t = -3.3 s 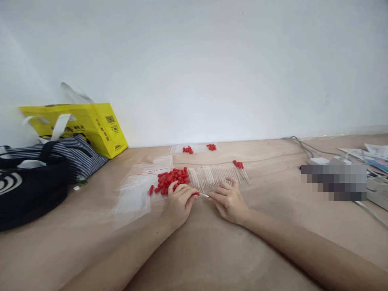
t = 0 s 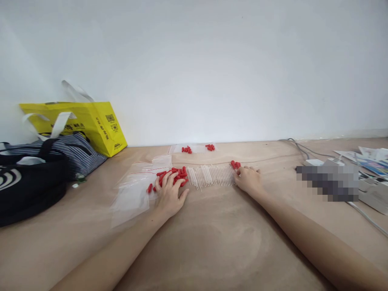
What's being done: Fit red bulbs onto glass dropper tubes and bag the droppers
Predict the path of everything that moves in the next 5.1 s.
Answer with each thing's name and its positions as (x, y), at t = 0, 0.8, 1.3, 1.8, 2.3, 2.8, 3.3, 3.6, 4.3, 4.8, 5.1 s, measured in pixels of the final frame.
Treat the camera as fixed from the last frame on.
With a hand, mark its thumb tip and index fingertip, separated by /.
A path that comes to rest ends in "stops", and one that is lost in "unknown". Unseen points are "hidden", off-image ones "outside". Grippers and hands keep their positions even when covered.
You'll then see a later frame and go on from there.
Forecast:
red rubber bulb: hidden (191, 174) (193, 200) (190, 197) (198, 193) (196, 195) stops
left hand: (186, 189)/(185, 183) (194, 177)/(194, 177) (188, 213)/(194, 210) (191, 198)/(193, 193) (197, 195)/(200, 193) (198, 196)/(200, 197) (199, 196)/(200, 199) (199, 196)/(200, 199) (200, 198)/(201, 200) (199, 196)/(202, 193) (200, 197)/(200, 200)
right hand: (237, 173)/(238, 177) (232, 173)/(235, 179) (218, 198)/(222, 197) (211, 199)/(215, 197) (215, 191)/(210, 188) (216, 196)/(208, 196) (216, 198)/(209, 199) (214, 199)/(208, 201) (212, 198)/(206, 200) (213, 194)/(211, 196) (212, 195)/(210, 198)

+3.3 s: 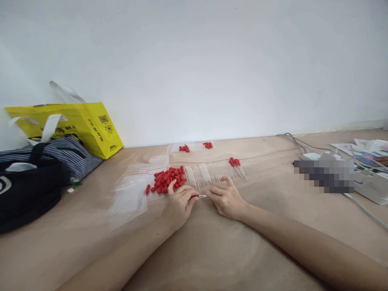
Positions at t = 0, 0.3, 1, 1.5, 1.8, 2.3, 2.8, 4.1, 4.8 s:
red rubber bulb: (195, 196) (194, 197) (196, 198) (196, 195) (196, 197) (197, 199) (221, 161) (229, 164) (229, 164)
clear glass dropper tube: (205, 196) (204, 196) (203, 197) (205, 195) (204, 195) (204, 198) (228, 167) hidden (235, 173)
left hand: (197, 196)/(198, 198) (197, 195)/(198, 198) (199, 197)/(200, 199) (197, 195)/(201, 192) (198, 196)/(199, 199) (199, 199)/(201, 201) (188, 189)/(189, 179) (185, 184)/(183, 183) (187, 194)/(186, 195)
right hand: (215, 197)/(208, 198) (213, 197)/(207, 199) (210, 197)/(205, 199) (212, 193)/(210, 195) (210, 194)/(209, 197) (209, 195)/(208, 199) (231, 170)/(229, 169) (232, 172)/(234, 178) (211, 200)/(215, 198)

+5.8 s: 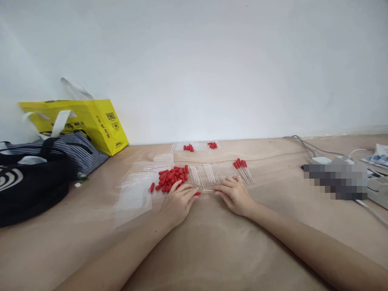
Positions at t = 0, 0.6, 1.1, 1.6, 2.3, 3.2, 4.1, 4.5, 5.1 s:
red rubber bulb: (196, 194) (197, 192) (198, 196) (201, 199) (202, 199) (200, 194) (235, 166) stops
clear glass dropper tube: (210, 191) (208, 192) (207, 196) (209, 199) (209, 198) (209, 193) hidden hidden hidden
left hand: (196, 195)/(201, 190) (197, 195)/(201, 193) (198, 196)/(200, 200) (202, 200)/(203, 203) (204, 200)/(204, 202) (202, 195)/(205, 196) (186, 184)/(183, 180) (189, 164)/(185, 166) (195, 183)/(193, 182)
right hand: (217, 192)/(214, 192) (216, 195)/(209, 193) (218, 198)/(211, 198) (218, 197)/(211, 199) (214, 197)/(210, 199) (212, 192)/(210, 194) (237, 172)/(238, 175) (233, 172)/(238, 179) (225, 184)/(229, 186)

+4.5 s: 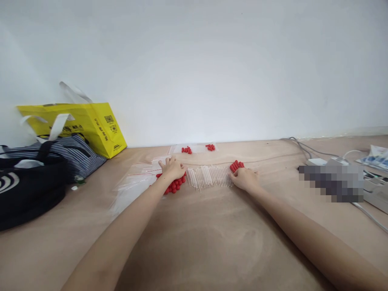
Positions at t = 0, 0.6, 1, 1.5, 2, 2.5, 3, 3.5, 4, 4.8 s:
red rubber bulb: hidden (189, 189) (192, 208) (194, 198) (196, 196) (195, 197) (197, 202) (199, 204) (197, 201) (231, 169)
clear glass dropper tube: hidden (221, 186) (209, 201) (207, 199) (206, 196) (205, 197) (205, 201) (206, 204) (209, 200) (237, 176)
left hand: (186, 166)/(183, 169) (192, 186)/(190, 185) (190, 209)/(191, 205) (194, 198)/(198, 199) (195, 197)/(200, 195) (195, 197)/(200, 197) (198, 202)/(201, 205) (201, 204)/(203, 208) (198, 202)/(199, 202) (183, 190)/(183, 181)
right hand: (230, 175)/(235, 182) (222, 186)/(226, 189) (218, 202)/(221, 199) (212, 197)/(216, 198) (211, 197)/(207, 195) (213, 199)/(207, 198) (214, 201)/(208, 203) (211, 202)/(207, 205) (213, 198)/(210, 198) (239, 171)/(240, 171)

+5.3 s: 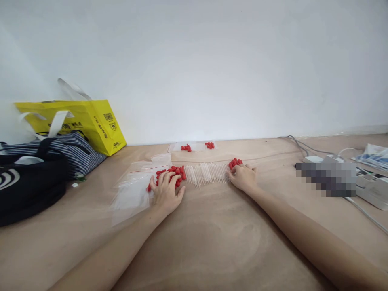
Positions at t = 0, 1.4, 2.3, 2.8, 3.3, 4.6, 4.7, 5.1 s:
red rubber bulb: hidden hidden (191, 194) (193, 193) (193, 197) (193, 198) (194, 189) (229, 165)
clear glass dropper tube: hidden (210, 190) (210, 189) (203, 193) (203, 197) (205, 197) (207, 190) (235, 173)
left hand: (182, 186)/(181, 178) (184, 163)/(185, 165) (192, 197)/(194, 197) (193, 194)/(196, 196) (196, 198)/(197, 200) (196, 199)/(199, 199) (197, 199)/(196, 189) (184, 189)/(183, 181)
right hand: (228, 171)/(233, 175) (219, 189)/(221, 191) (215, 189)/(216, 191) (210, 196)/(206, 196) (214, 198)/(207, 198) (215, 194)/(210, 196) (217, 189)/(213, 190) (236, 171)/(235, 172)

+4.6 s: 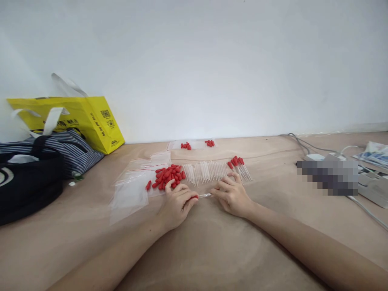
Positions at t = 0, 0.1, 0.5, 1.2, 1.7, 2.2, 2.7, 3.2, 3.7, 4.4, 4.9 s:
red rubber bulb: (194, 197) (195, 188) (230, 163) stops
clear glass dropper tube: (206, 196) (208, 189) (236, 171) hidden hidden hidden (234, 172) (234, 172) (234, 172) (234, 172) hidden
red rubber bulb: hidden hidden hidden hidden hidden (193, 193) (197, 196) (196, 194) (196, 198) (197, 201) (196, 192)
clear glass dropper tube: hidden hidden hidden hidden hidden (224, 176) (209, 194) (207, 194) (207, 198) (207, 200) (210, 191)
left hand: (197, 198)/(199, 198) (197, 198)/(196, 187) (184, 187)/(183, 180) (176, 171)/(172, 171) (180, 167)/(175, 172) (188, 193)/(188, 194) (198, 198)/(200, 198) (198, 196)/(199, 196) (199, 199)/(200, 201) (202, 202)/(202, 203) (198, 201)/(196, 190)
right hand: (216, 192)/(211, 194) (218, 188)/(214, 189) (237, 169)/(236, 170) (227, 169)/(230, 173) (228, 167)/(229, 169) (225, 174)/(224, 176) (216, 194)/(212, 195) (215, 197)/(209, 197) (216, 200)/(209, 201) (211, 201)/(206, 200) (218, 190)/(215, 191)

